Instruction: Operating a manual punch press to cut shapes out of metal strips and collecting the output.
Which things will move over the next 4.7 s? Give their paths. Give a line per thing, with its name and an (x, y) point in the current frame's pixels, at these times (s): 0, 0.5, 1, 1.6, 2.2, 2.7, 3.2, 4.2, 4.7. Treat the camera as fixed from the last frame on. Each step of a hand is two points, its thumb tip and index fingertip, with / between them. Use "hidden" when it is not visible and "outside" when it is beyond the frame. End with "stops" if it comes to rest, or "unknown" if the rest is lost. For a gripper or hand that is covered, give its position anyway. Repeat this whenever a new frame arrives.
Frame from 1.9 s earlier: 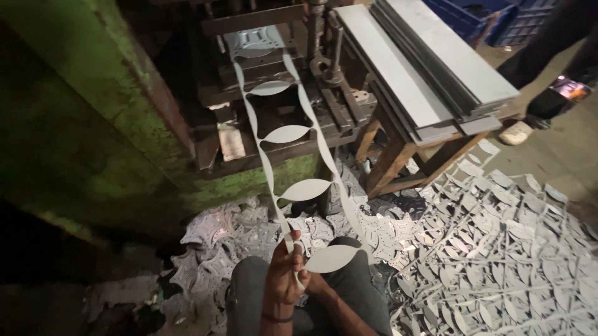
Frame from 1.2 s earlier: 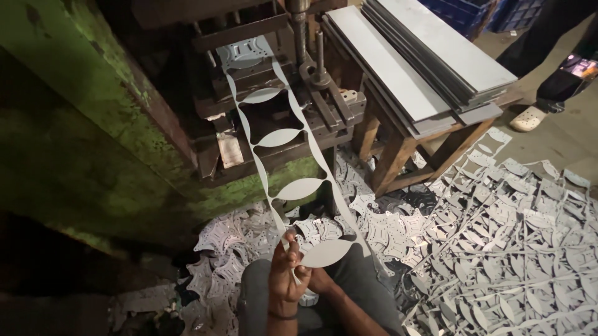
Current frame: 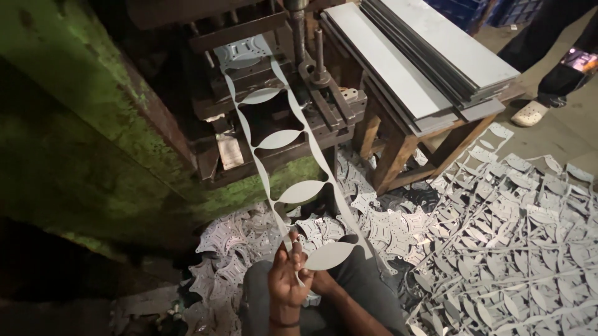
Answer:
punched metal strip: (278, 140) (281, 144) (280, 144) (269, 148) (268, 142) (278, 141) (260, 141) stops
left hand: (278, 253)/(293, 234) (279, 246)/(293, 234) (278, 244)/(289, 230) (275, 245)/(281, 234) (274, 244)/(283, 233) (289, 247)/(298, 230) (263, 241)/(271, 216) (265, 236)/(278, 235) (270, 235)/(281, 235)
right hand: (298, 271)/(296, 263) (295, 276)/(293, 269) (300, 271)/(293, 267) (296, 257)/(290, 251) (292, 251)/(284, 250) (300, 261)/(294, 255) (293, 273)/(290, 265) (293, 294)/(279, 289) (277, 264)/(265, 258)

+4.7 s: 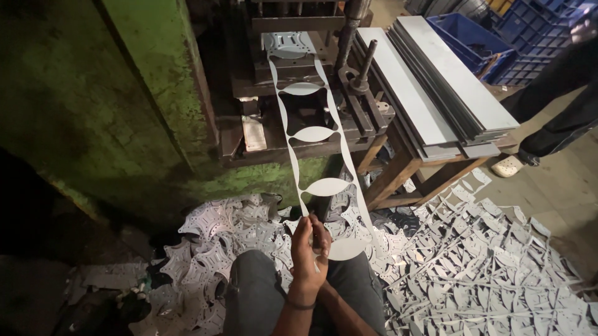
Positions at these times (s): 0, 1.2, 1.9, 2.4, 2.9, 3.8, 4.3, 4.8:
right hand: (309, 249)/(300, 240) (304, 259)/(294, 250) (301, 262)/(292, 251) (306, 255)/(296, 249) (297, 267)/(292, 260) (300, 259)/(289, 257) (294, 268)/(289, 259) (296, 271)/(292, 260)

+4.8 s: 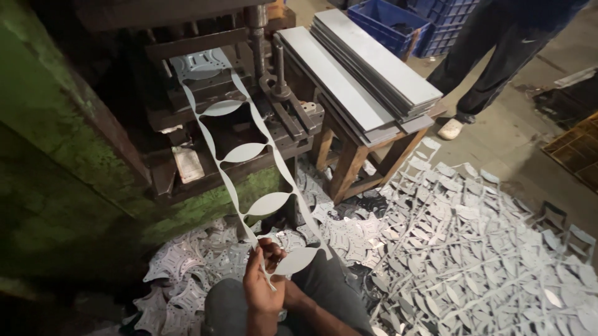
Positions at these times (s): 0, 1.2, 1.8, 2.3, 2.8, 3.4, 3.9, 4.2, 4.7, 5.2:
left hand: (256, 250)/(268, 243) (240, 253)/(253, 254) (240, 255)/(253, 257) (241, 255)/(254, 257) (240, 255)/(254, 258) (238, 255)/(255, 262) stops

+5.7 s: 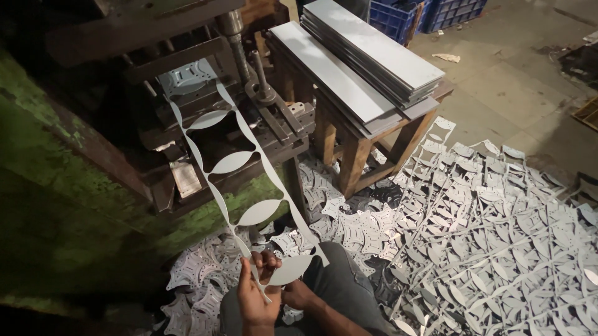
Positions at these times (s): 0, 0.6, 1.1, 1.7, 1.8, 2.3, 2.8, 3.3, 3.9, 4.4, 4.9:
right hand: (272, 294)/(269, 283) (272, 295)/(269, 279) (272, 294)/(268, 282) (273, 295)/(267, 279) (271, 294)/(268, 279) (272, 295)/(269, 278) (271, 293)/(268, 281) (271, 295)/(268, 280) (269, 292)/(268, 267) (269, 295)/(268, 274) (272, 299)/(268, 280)

